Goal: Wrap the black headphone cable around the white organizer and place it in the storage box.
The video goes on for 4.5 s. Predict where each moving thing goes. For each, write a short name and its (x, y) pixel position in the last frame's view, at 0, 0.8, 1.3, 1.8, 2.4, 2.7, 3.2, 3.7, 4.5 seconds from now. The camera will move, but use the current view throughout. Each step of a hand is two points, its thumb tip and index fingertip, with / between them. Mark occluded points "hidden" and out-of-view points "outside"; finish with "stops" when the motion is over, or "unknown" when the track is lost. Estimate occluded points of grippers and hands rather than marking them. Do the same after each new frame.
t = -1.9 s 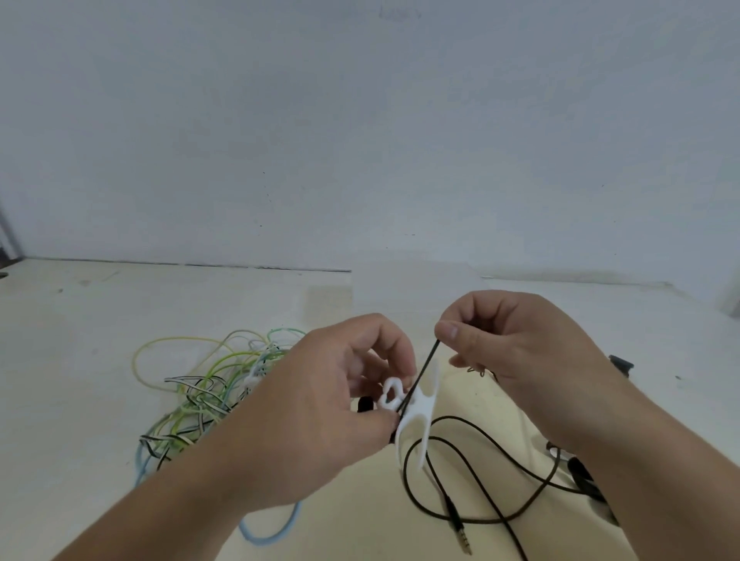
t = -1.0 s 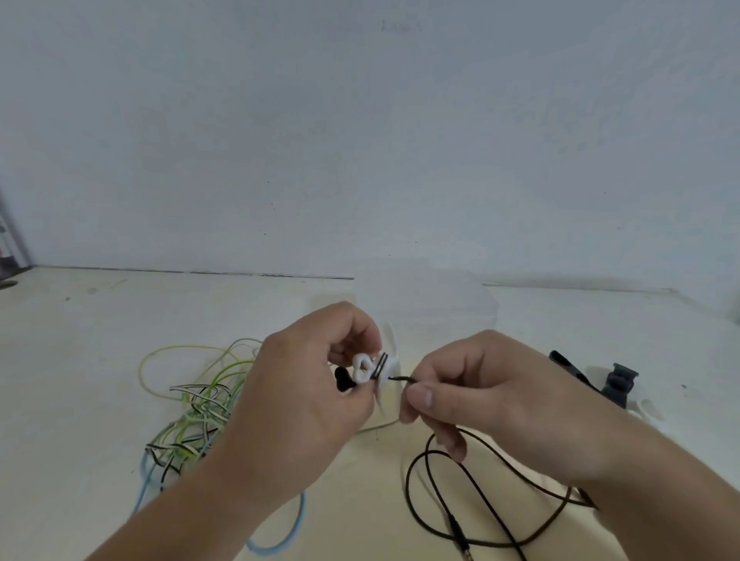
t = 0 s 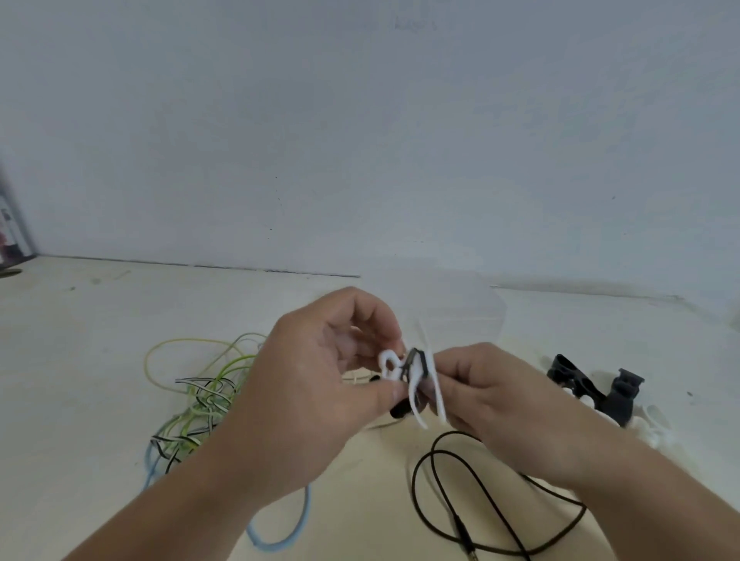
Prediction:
white cable organizer: (412, 372) (420, 412) (377, 346) (360, 338) (374, 357) (401, 398) (426, 405) (373, 347) (411, 407)
black headphone cable: (451, 437) (459, 439) (429, 433) (447, 417) (457, 431) (453, 433) (451, 435) (410, 405) (445, 426)
left hand: (408, 396)/(403, 347) (406, 419)/(432, 361) (380, 366)/(366, 309) (359, 348)/(349, 299) (369, 366)/(389, 332) (389, 396)/(426, 354) (413, 416)/(432, 356) (368, 355)/(359, 313) (396, 409)/(426, 369)
right hand: (410, 369)/(423, 411) (438, 336)/(452, 362) (408, 392)/(412, 446) (427, 372)/(483, 423) (438, 367)/(442, 406) (434, 346)/(436, 376) (430, 351)/(447, 394) (402, 412)/(394, 451) (441, 337)/(438, 359)

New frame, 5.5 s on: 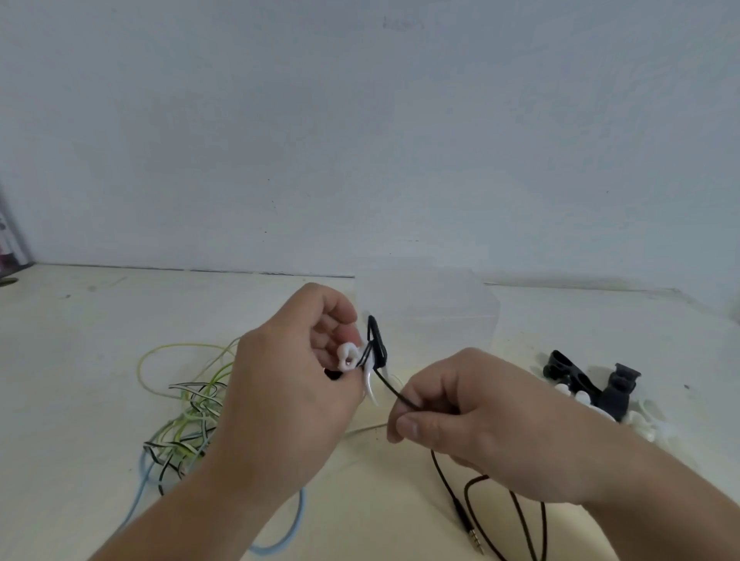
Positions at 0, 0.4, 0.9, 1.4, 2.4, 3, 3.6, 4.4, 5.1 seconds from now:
white cable organizer: (363, 360) (391, 394) (404, 385) (359, 344) (389, 398) (414, 414) (368, 345) (301, 311) (356, 351)
black headphone cable: (405, 399) (415, 398) (423, 391) (387, 382) (408, 398) (432, 414) (382, 340) (327, 314) (377, 364)
left hand: (357, 367)/(365, 330) (387, 391)/(409, 364) (399, 396)/(401, 354) (352, 353)/(368, 322) (375, 400)/(403, 397) (399, 420)/(449, 374) (381, 366)/(371, 286) (312, 311)/(286, 258) (350, 352)/(380, 327)
right hand: (398, 419)/(398, 445) (418, 357)/(425, 384) (417, 360)/(428, 408) (390, 411)/(396, 439) (409, 366)/(424, 400) (425, 352)/(437, 398) (420, 365)/(407, 380) (432, 380)/(439, 407) (416, 376)/(409, 419)

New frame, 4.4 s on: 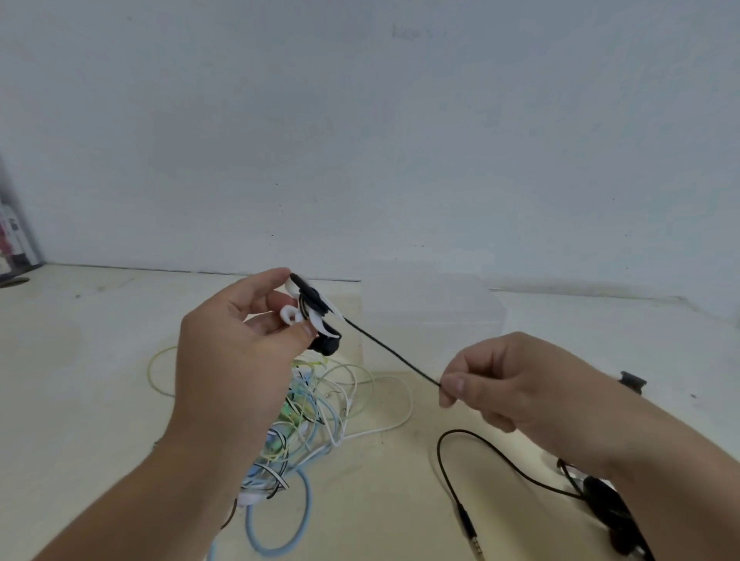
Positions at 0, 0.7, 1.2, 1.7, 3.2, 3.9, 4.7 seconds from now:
white cable organizer: (310, 315) (364, 355) (405, 412) (388, 358) (298, 303) (338, 322) (386, 348)
black headphone cable: (335, 318) (385, 369) (426, 410) (402, 354) (327, 296) (357, 308) (394, 346)
left hand: (320, 314)/(296, 262) (357, 356)/(388, 332) (390, 406)/(442, 347) (387, 372)/(403, 305) (309, 307)/(299, 271) (341, 330)/(343, 294) (386, 365)/(391, 321)
right hand: (439, 385)/(445, 412) (426, 381)/(418, 424) (454, 326)/(444, 347) (415, 374)/(412, 423) (469, 393)/(459, 378) (503, 343)/(469, 333) (396, 397)/(382, 377)

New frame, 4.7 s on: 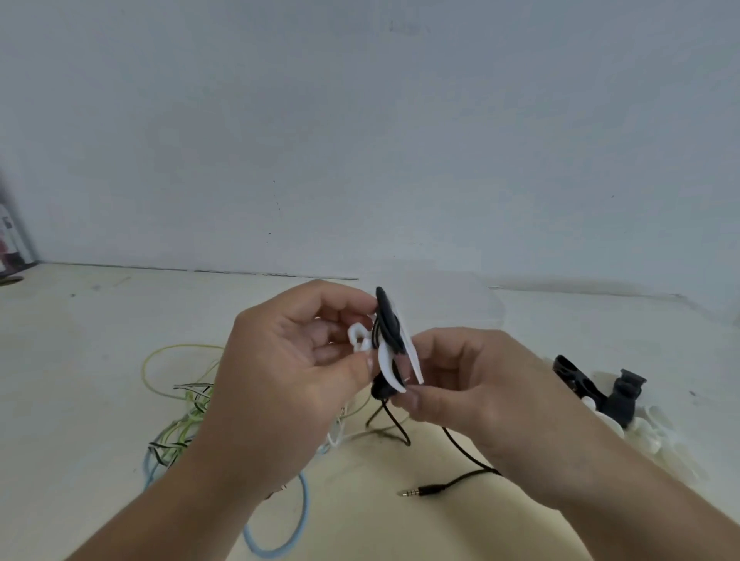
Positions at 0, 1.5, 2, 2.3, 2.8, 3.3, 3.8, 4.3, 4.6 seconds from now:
white cable organizer: (384, 347) (394, 399) (408, 388) (374, 346) (360, 345) (363, 354) (389, 386) (421, 415) (409, 381)
black headphone cable: (392, 345) (414, 399) (424, 384) (385, 340) (372, 337) (375, 344) (400, 378) (437, 407) (421, 375)
left hand: (384, 365)/(389, 319) (388, 392)/(428, 331) (396, 394)/(423, 343) (377, 355)/(390, 311) (351, 354)/(372, 316) (357, 357)/(379, 329) (382, 370)/(403, 380) (402, 404)/(457, 374) (400, 384)/(430, 346)
right hand: (394, 397)/(380, 376) (420, 352)/(428, 373) (416, 363)/(424, 405) (396, 399)/(387, 421) (418, 391)/(393, 417) (384, 389)/(392, 414) (413, 387)/(420, 407) (444, 319)/(449, 359) (417, 356)/(426, 416)

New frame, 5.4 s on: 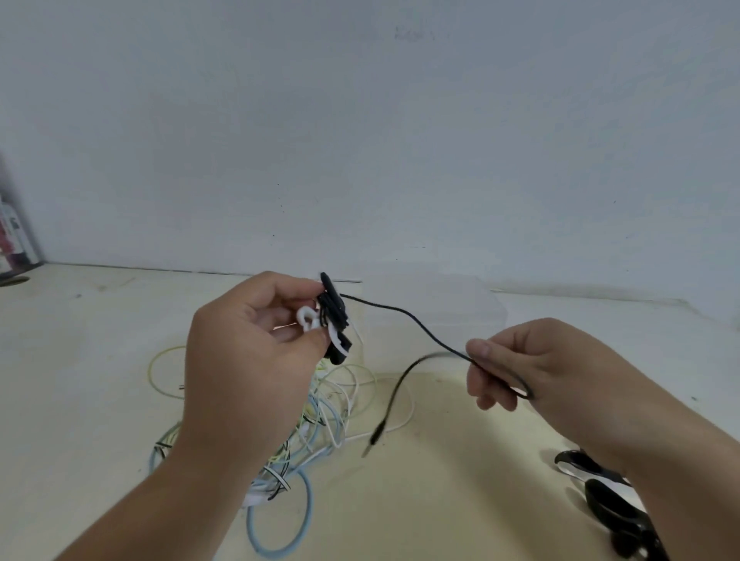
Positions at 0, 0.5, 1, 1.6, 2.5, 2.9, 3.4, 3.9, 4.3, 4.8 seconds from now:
white cable organizer: (326, 322) (390, 358) (374, 350) (409, 411) (377, 371) (409, 403) (399, 371) (384, 387) (402, 408) (400, 405)
black headphone cable: (338, 310) (400, 350) (382, 342) (424, 406) (392, 370) (424, 401) (408, 362) (400, 384) (418, 408) (416, 411)
left hand: (338, 330)/(335, 294) (390, 375)/(400, 324) (377, 365)/(379, 320) (396, 405)/(431, 345) (373, 371)/(403, 349) (391, 406)/(428, 369) (401, 385)/(409, 337) (391, 387)/(419, 361) (383, 405)/(427, 371) (372, 398)/(430, 355)
right hand: (465, 340)/(472, 398) (439, 379)/(411, 324) (398, 389)/(389, 426) (441, 344)/(444, 363) (404, 399)/(409, 433) (428, 349)/(443, 374) (412, 376)/(417, 425) (399, 400)/(415, 431) (420, 354)/(438, 375) (432, 367)/(444, 379)

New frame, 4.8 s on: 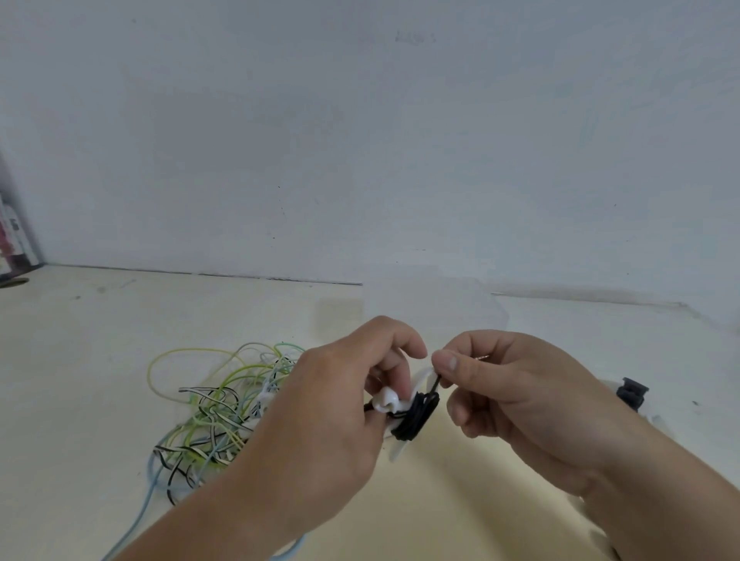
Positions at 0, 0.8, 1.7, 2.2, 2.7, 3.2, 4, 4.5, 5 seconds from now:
white cable organizer: (400, 409) (426, 396) (401, 344) (399, 355) (397, 348) (402, 352) (392, 362) (397, 367) (430, 388)
black headphone cable: (416, 415) (417, 414) (408, 353) (414, 358) (411, 348) (414, 349) (407, 356) (400, 361) (430, 402)
left hand: (372, 402)/(430, 359) (402, 381)/(436, 330) (408, 362)/(414, 334) (414, 369)/(415, 342) (401, 371)/(411, 345) (413, 337)/(405, 362) (377, 341)/(392, 348) (373, 354)/(376, 342) (400, 357)/(410, 383)
right hand: (433, 371)/(444, 383) (413, 360)/(417, 397) (407, 356)/(423, 370) (426, 350)/(423, 358) (421, 339)/(438, 349) (401, 350)/(440, 342) (405, 367)/(415, 332) (413, 355)/(418, 343) (410, 383)/(404, 387)

